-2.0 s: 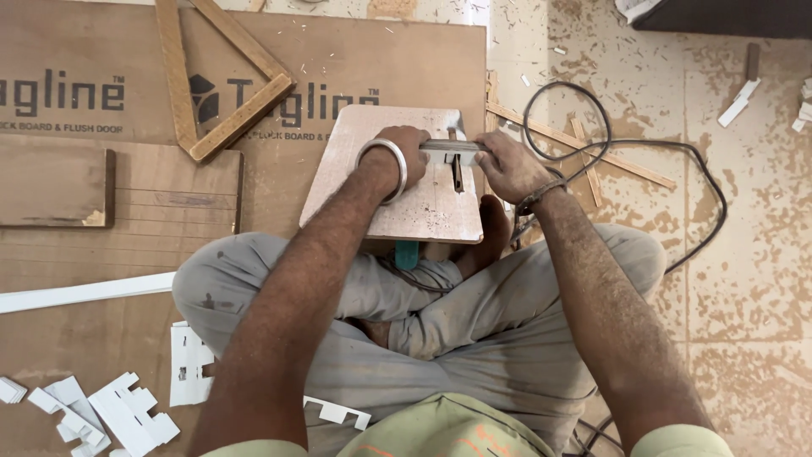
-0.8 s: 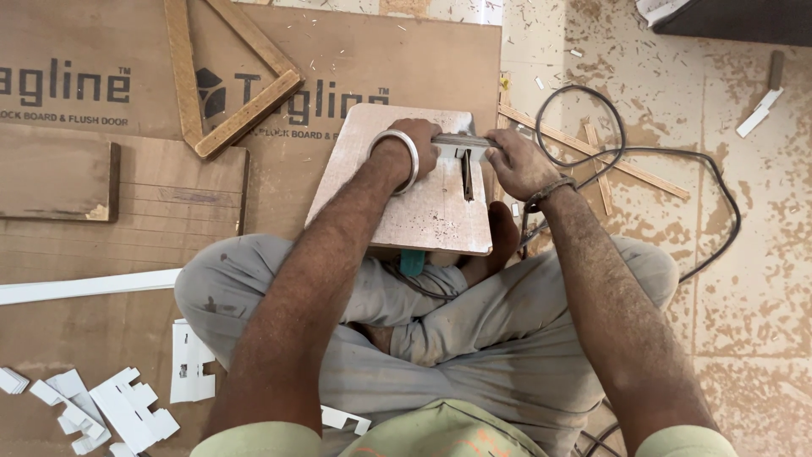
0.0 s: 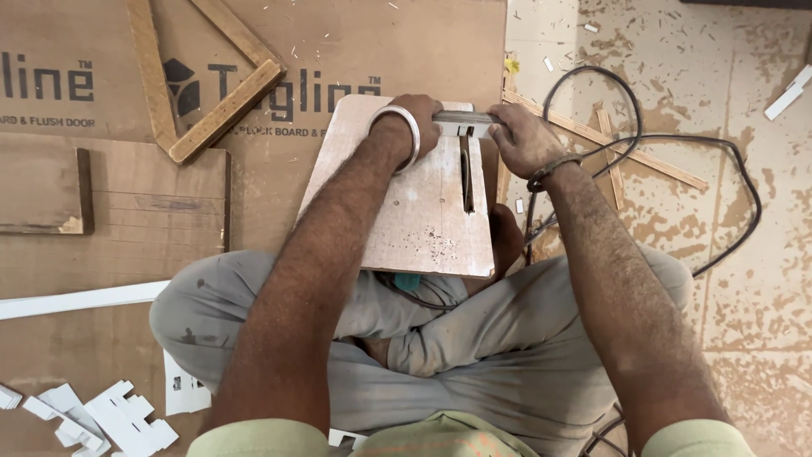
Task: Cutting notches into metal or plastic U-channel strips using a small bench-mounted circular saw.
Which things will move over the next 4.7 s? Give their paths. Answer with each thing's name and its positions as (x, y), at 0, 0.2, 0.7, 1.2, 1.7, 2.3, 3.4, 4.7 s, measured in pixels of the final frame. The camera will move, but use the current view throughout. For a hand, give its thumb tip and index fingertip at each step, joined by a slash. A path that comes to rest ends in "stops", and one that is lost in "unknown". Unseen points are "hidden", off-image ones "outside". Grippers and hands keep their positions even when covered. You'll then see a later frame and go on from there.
stack of white notched strips: (464, 123) (462, 122) (465, 128) (465, 131) (467, 135) (467, 139) (466, 142) (472, 149)
left hand: (439, 130)/(438, 116) (439, 128)/(438, 115) (440, 133)/(440, 122) (442, 138)/(442, 121) (442, 142)/(443, 131) (442, 145)/(447, 126) (444, 147)/(446, 135) (450, 156)/(459, 144)
right hand: (493, 127)/(492, 114) (492, 125)/(491, 114) (494, 132)/(492, 121) (497, 138)/(495, 124) (497, 143)/(495, 128) (498, 147)/(494, 131) (492, 146)/(497, 138) (499, 157)/(504, 149)

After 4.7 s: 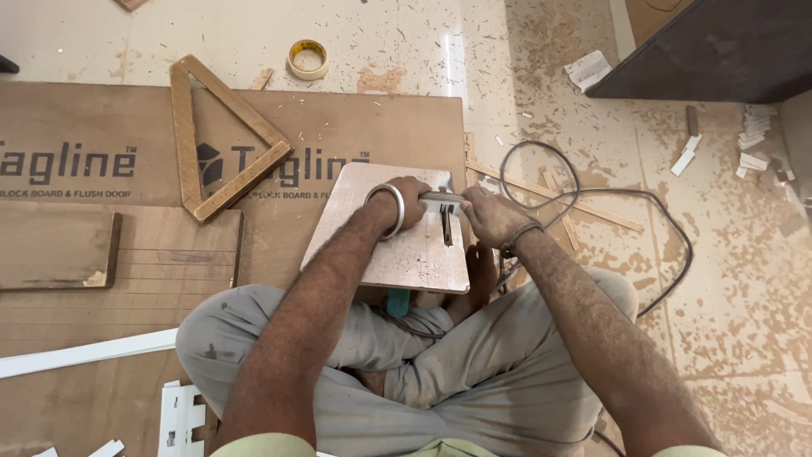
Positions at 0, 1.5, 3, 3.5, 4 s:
stack of white notched strips: (441, 201) (447, 219) (467, 235) (523, 247) (543, 239)
small circular saw with wooden tabletop: (390, 228) (390, 228) (390, 228) (379, 216) (352, 224)
left hand: (423, 206)/(430, 198) (428, 223)/(431, 214) (443, 240)/(447, 217) (351, 192)/(320, 207) (310, 220)/(280, 235)
right hand: (464, 204)/(468, 199) (469, 222)/(474, 217) (488, 245)/(491, 228) (545, 261)/(528, 264) (566, 256)/(546, 268)

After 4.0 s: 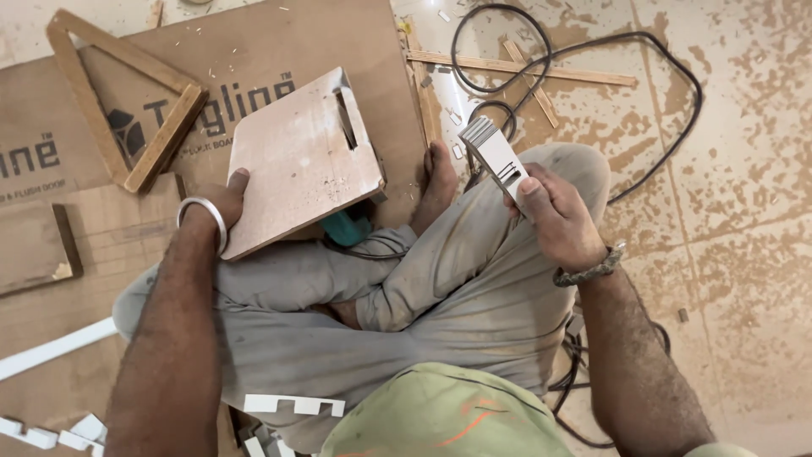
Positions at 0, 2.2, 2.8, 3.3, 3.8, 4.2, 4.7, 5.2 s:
stack of white notched strips: (499, 157) (339, 94) (341, 97) (340, 95) (337, 95) (338, 95) (341, 97) (345, 100)
left hand: (244, 171)/(222, 193) (306, 96)/(315, 119) (320, 115)/(317, 121) (320, 115)/(314, 124) (317, 114)/(316, 110) (319, 117)/(319, 106) (321, 125)/(321, 104) (325, 126)/(324, 111)
right hand: (524, 179)/(507, 193) (356, 79)/(376, 76) (356, 82)/(379, 78) (358, 79)/(379, 77) (354, 80)/(358, 71) (356, 81)/(360, 70) (355, 82)/(363, 72) (358, 87)/(366, 77)

